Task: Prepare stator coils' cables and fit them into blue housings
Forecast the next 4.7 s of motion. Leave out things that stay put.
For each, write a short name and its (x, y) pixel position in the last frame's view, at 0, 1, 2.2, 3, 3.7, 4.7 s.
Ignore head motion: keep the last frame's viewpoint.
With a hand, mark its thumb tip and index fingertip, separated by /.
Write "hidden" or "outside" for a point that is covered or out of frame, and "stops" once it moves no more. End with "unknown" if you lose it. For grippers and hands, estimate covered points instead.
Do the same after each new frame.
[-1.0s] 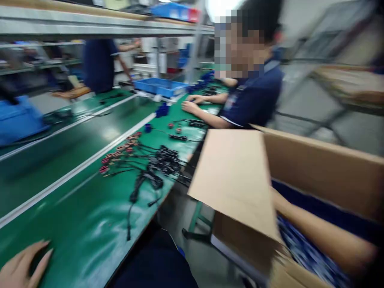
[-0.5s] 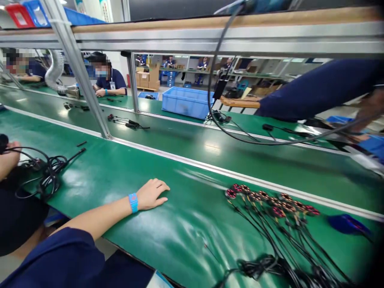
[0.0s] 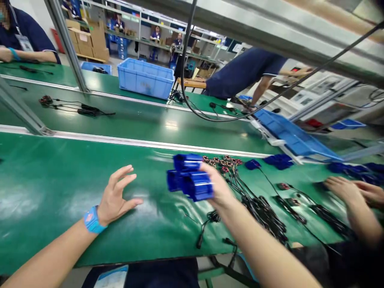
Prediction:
blue plastic housing: (198, 186) (126, 168) hidden (148, 195) (144, 189) (140, 186)
blue plastic housing: (187, 163) hidden (90, 176) (73, 176) stops
blue plastic housing: (175, 181) hidden (92, 164) (103, 170) stops
stator coil with black cable: hidden hidden hidden (193, 160) (200, 163) (145, 173)
left hand: (143, 197)/(137, 175) (126, 182)/(119, 158) (103, 183)/(95, 177) (141, 206)/(135, 193) (148, 200)/(143, 180) (144, 196)/(141, 172)
right hand: (184, 170)/(180, 168) (132, 175)/(131, 175) (149, 190)/(146, 187) (158, 193)/(154, 188) (193, 166)/(194, 166) (151, 188)/(147, 184)

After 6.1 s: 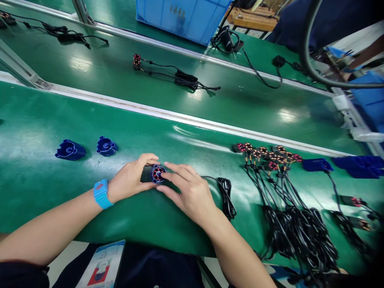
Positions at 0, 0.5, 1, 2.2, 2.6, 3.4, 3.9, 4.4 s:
blue plastic housing: (153, 174) (155, 174) (155, 174) (153, 174) (153, 175) (150, 171) (153, 166) (162, 173)
stator coil with black cable: (158, 174) (162, 173) (161, 173) (151, 173) (150, 174) (148, 173) (152, 166) (158, 168)
left hand: (156, 184)/(158, 159) (155, 183)/(158, 160) (159, 189)/(159, 161) (157, 184)/(149, 173) (160, 187)/(150, 172) (152, 176)/(151, 164) (152, 176)/(156, 173) (152, 181)/(160, 175)
right hand: (160, 187)/(162, 174) (158, 186)/(158, 171) (170, 185)/(169, 165) (157, 177)/(157, 187) (154, 179)/(157, 189) (159, 181)/(154, 173) (155, 177)/(155, 168) (158, 178)/(163, 166)

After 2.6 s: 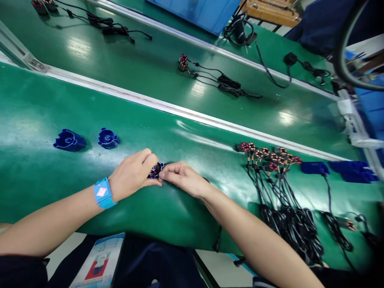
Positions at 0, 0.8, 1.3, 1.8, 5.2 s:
blue plastic housing: (155, 170) (153, 166) (156, 161) (164, 169) hidden
stator coil with black cable: (156, 170) (153, 166) (157, 161) (159, 162) hidden
pair of stator coils with cables: (183, 62) (183, 62) (183, 62) (183, 62) (240, 95)
left hand: (162, 183)/(153, 167) (154, 171)/(155, 160) (155, 172)/(159, 169) (154, 176)/(163, 171) (160, 168)/(167, 154)
right hand: (158, 175)/(159, 184) (161, 176)/(156, 168) (158, 172)/(158, 164) (160, 173)/(167, 162) (234, 97)/(236, 94)

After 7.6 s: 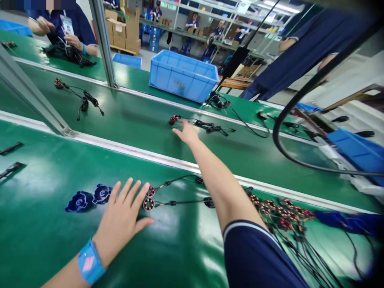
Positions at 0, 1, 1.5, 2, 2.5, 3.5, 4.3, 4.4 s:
pair of stator coils with cables: (175, 119) (168, 128) (131, 172) (136, 174) (141, 171) (151, 176) (150, 178) (149, 178)
left hand: (154, 218)/(148, 185) (153, 212)/(147, 183) (145, 202)/(140, 180) (138, 190)/(136, 184) (138, 184)/(138, 181) (153, 195)/(151, 184) (153, 199)/(151, 184) (153, 195)/(151, 183)
right hand: (174, 130)/(180, 123) (172, 136)/(173, 130) (143, 180)/(136, 164) (186, 146)/(180, 142) (183, 152)/(180, 148) (217, 188)/(214, 177) (158, 163)/(159, 158) (154, 144)/(157, 140)

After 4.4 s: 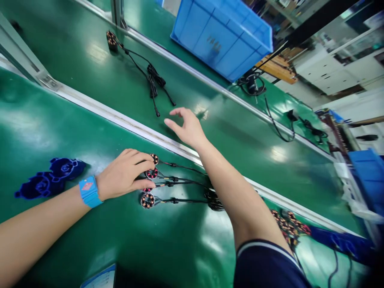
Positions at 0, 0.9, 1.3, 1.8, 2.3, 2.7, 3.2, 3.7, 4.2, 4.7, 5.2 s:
pair of stator coils with cables: (112, 40) (128, 38) (185, 85) (205, 105) (224, 286) (145, 249) (154, 269) outside outside outside (139, 262)
pile of stator coils with cables: (291, 234) (291, 234) (291, 234) (291, 234) (291, 234) (291, 234) (292, 283) outside outside stops
left hand: (155, 188)/(153, 170) (154, 173)/(153, 158) (168, 113)/(169, 100) (177, 110)/(174, 105) (153, 211)/(150, 202) (132, 251)/(133, 230) (258, 216)/(262, 215) (276, 224)/(278, 216) (286, 245)/(289, 187) (146, 229)/(149, 192) (143, 223)/(149, 187)
right hand: (165, 122)/(169, 116) (174, 97)/(182, 87) (219, 138)/(230, 131) (237, 153)/(243, 143) (286, 262)/(280, 244) (267, 255)/(265, 240) outside outside (260, 251)/(268, 220) (208, 226)/(218, 187) (205, 265)/(219, 208)

